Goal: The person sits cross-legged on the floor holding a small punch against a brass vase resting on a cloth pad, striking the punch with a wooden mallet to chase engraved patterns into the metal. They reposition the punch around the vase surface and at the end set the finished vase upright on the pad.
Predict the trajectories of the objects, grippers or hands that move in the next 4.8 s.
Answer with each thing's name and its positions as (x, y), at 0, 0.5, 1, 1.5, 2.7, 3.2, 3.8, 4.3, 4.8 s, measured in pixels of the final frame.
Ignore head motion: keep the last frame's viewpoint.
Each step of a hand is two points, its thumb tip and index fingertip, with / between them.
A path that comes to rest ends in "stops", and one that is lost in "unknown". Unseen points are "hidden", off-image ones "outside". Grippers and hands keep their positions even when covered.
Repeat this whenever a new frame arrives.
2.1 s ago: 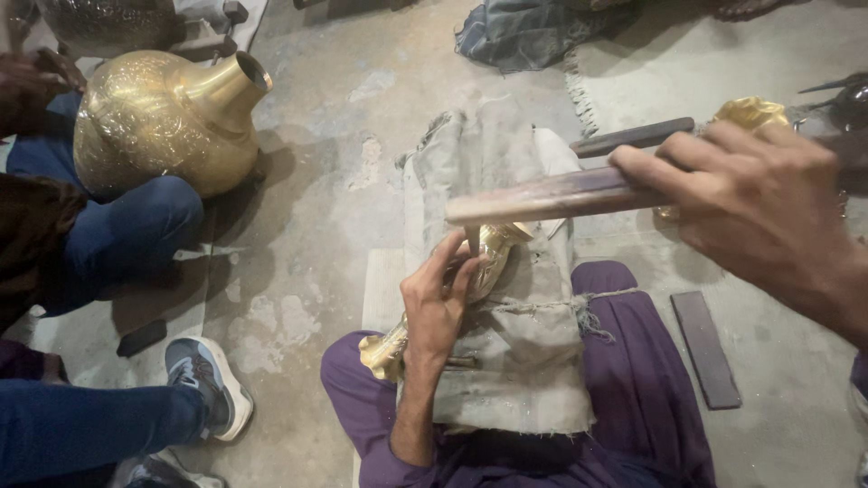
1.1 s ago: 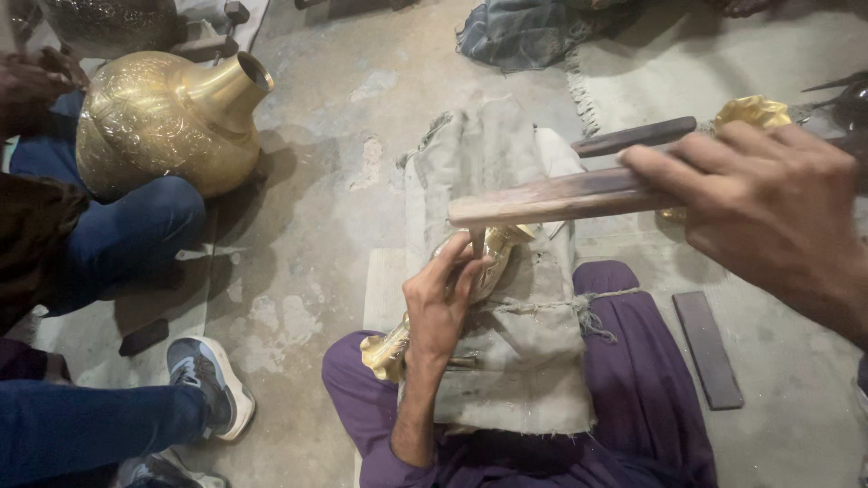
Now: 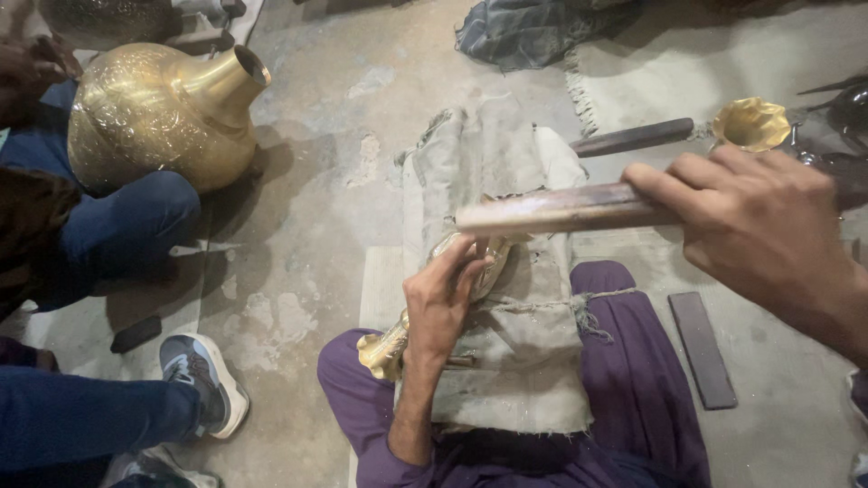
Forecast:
small engraved brass vase: (472, 274) (472, 274) (472, 274) (472, 274) (457, 266) (458, 263) (459, 266) (464, 263) (472, 257)
flat wooden mallet stick: (604, 206) (636, 176) (605, 203) (613, 210) (558, 466) (555, 471) (553, 463) (577, 473) (577, 473)
small metal punch: (480, 247) (481, 242) (480, 249) (482, 250) (386, 372) (367, 340) (359, 335) (358, 352) (354, 363)
left hand: (481, 262)/(471, 230) (481, 262)/(470, 234) (482, 263)/(473, 234) (485, 262)/(476, 233) (401, 350)/(396, 352) (383, 333)/(396, 333) (376, 332)/(384, 340) (370, 340)/(387, 354) (370, 347)/(381, 355)
right hand: (658, 209)/(639, 168) (650, 209)/(646, 152) (669, 196)/(645, 167) (692, 204)/(657, 173) (595, 457)/(563, 415) (583, 448)/(560, 418) (581, 450)/(572, 433) (630, 408)/(625, 398) (621, 268)/(617, 247)

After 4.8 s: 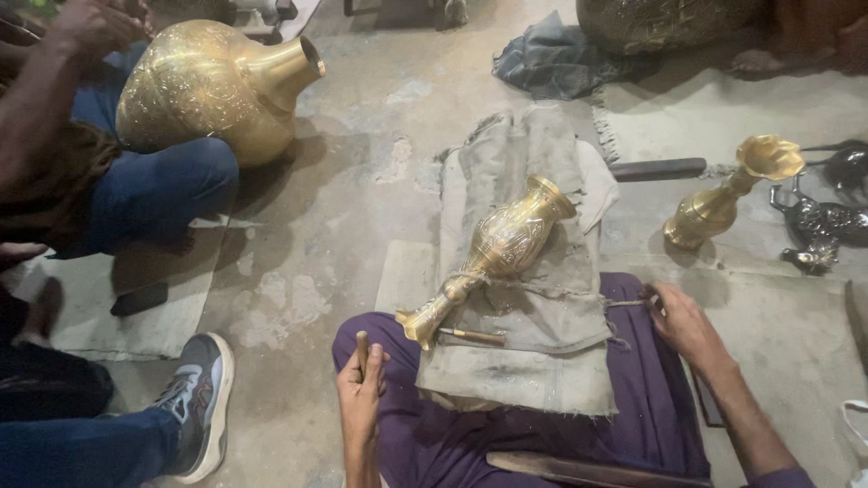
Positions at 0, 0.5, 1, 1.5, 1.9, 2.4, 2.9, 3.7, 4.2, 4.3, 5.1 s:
small engraved brass vase: (494, 255) (494, 255) (494, 255) (494, 255) (494, 255) (505, 253) (499, 210) (509, 259) (505, 267) stops
small metal punch: (362, 351) (493, 362) (517, 357) (514, 357) (431, 346) (365, 345) (425, 435) (433, 383) (420, 343) (420, 343) (385, 320)
frayed rope loop: (576, 298) (569, 293) (568, 295) (568, 290) (475, 339) (401, 353) (513, 398) (519, 392) (514, 366) (513, 367) (542, 326)
left hand: (380, 337)/(389, 347) (491, 376)/(490, 353) (499, 366)/(510, 341) (489, 353)/(493, 330) (453, 340)/(437, 308) (400, 328)/(385, 319) (457, 435)/(447, 425) (469, 392)/(480, 383) (448, 336)/(460, 335) (448, 336)/(458, 334) (421, 311)/(415, 303)
right hand: (630, 288)/(628, 269) (631, 232)/(613, 220) (593, 248)/(586, 226) (641, 302)/(608, 293) (560, 410)/(493, 363) (492, 302)/(448, 278) (493, 229)/(483, 197) (487, 206)/(489, 201) (487, 231)/(503, 221) (495, 237)/(513, 210) (652, 316)/(665, 340)

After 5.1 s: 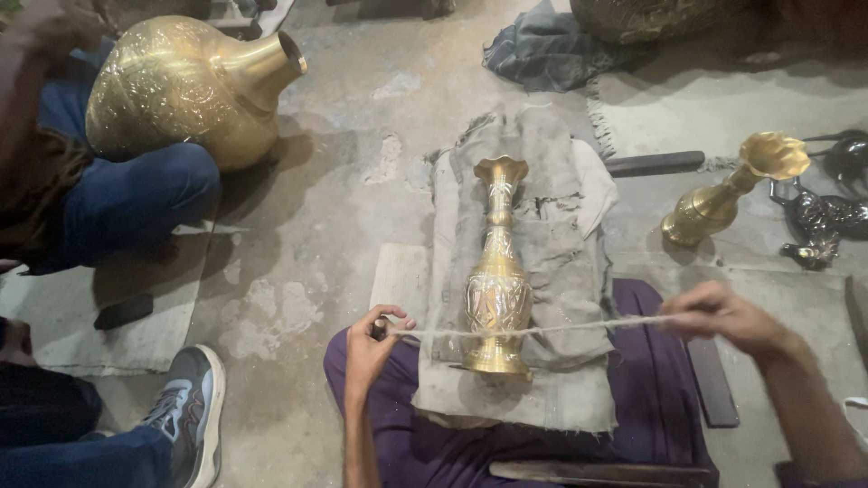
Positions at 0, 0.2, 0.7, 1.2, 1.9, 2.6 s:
small metal punch: (380, 327) (388, 340) (373, 355) (373, 344) (370, 344) (365, 354)
frayed rope loop: (540, 329) (555, 331) (560, 333) (560, 320) (562, 326) (554, 338)
left hand: (416, 315)/(410, 308) (422, 326)/(424, 306) (406, 321)/(387, 302) (389, 315)/(394, 313) (387, 318)/(392, 315) (380, 323)/(384, 319)
right hand: (652, 317)/(665, 341) (691, 307)/(687, 320) (631, 290)/(634, 303) (589, 273)/(584, 260) (645, 271)/(622, 244) (650, 321)/(629, 332)

